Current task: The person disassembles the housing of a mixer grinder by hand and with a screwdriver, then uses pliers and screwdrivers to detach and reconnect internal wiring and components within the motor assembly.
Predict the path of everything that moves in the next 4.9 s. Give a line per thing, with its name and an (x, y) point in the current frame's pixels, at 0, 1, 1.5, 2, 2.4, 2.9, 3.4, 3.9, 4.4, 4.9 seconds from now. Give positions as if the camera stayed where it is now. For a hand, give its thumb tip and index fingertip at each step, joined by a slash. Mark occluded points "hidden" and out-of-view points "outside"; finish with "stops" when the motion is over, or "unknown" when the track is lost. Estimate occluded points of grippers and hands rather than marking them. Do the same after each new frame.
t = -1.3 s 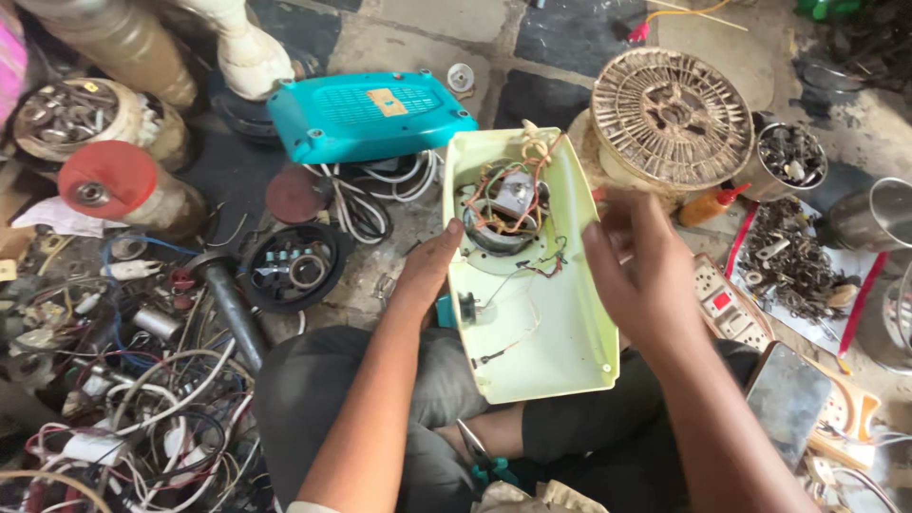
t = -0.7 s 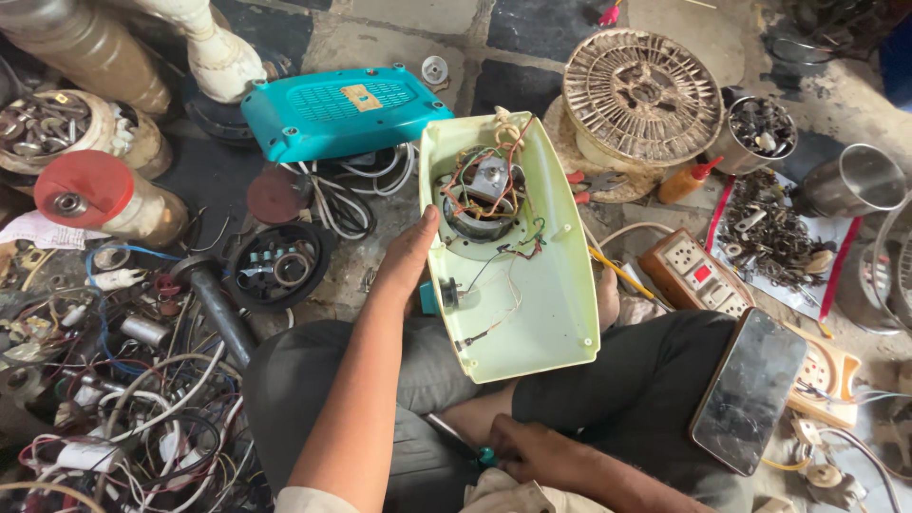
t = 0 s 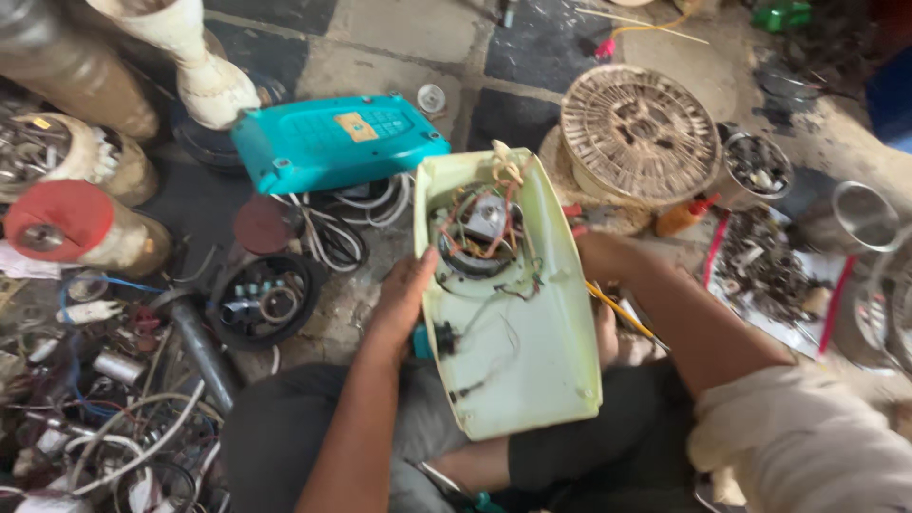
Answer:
pale green mixer grinder housing with motor: (506, 292) (480, 305) (497, 283) (494, 289) (493, 288) (493, 290) (489, 297) (451, 286) (454, 274) (473, 277)
screwdriver with green handle and yellow shaft: (598, 295) (750, 79) (509, 172) (483, 181) (462, 179) (462, 186) (461, 207) (806, 143) (752, 172) (568, 260)
left hand: (428, 254)/(435, 261) (404, 263)/(416, 268) (415, 247)/(429, 255) (413, 249)/(428, 253) (413, 246)/(430, 253) (416, 248)/(427, 253) (417, 247)/(426, 251) (411, 231)/(400, 216) (535, 216)/(532, 173) (520, 197)/(508, 162)
right hand: (567, 265)/(567, 259) (722, 114)/(705, 108) (490, 194)/(483, 187) (457, 209)/(465, 187) (446, 214)/(439, 200) (436, 220)/(437, 206) (436, 235)/(435, 226) (774, 157)/(748, 147) (736, 198)/(712, 188) (568, 264)/(574, 247)

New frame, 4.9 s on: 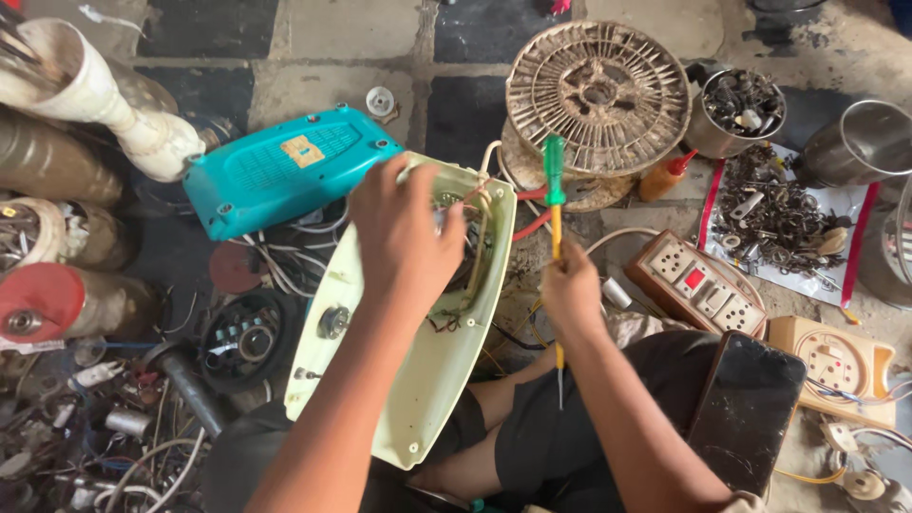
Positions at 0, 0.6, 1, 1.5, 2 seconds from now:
pale green mixer grinder housing with motor: (416, 313) (366, 278) (353, 265) stops
screwdriver with green handle and yellow shaft: (556, 249) (485, 284) (476, 299) (457, 288) (459, 298)
left hand: (456, 214)/(434, 180) (417, 359)/(422, 314) (433, 323)/(416, 309) (409, 293)/(391, 295) (405, 295)/(388, 295)
right hand: (552, 258)/(559, 235) (513, 277)/(517, 252) (459, 293)/(472, 254) (446, 281)/(453, 247) (443, 289)/(456, 246)

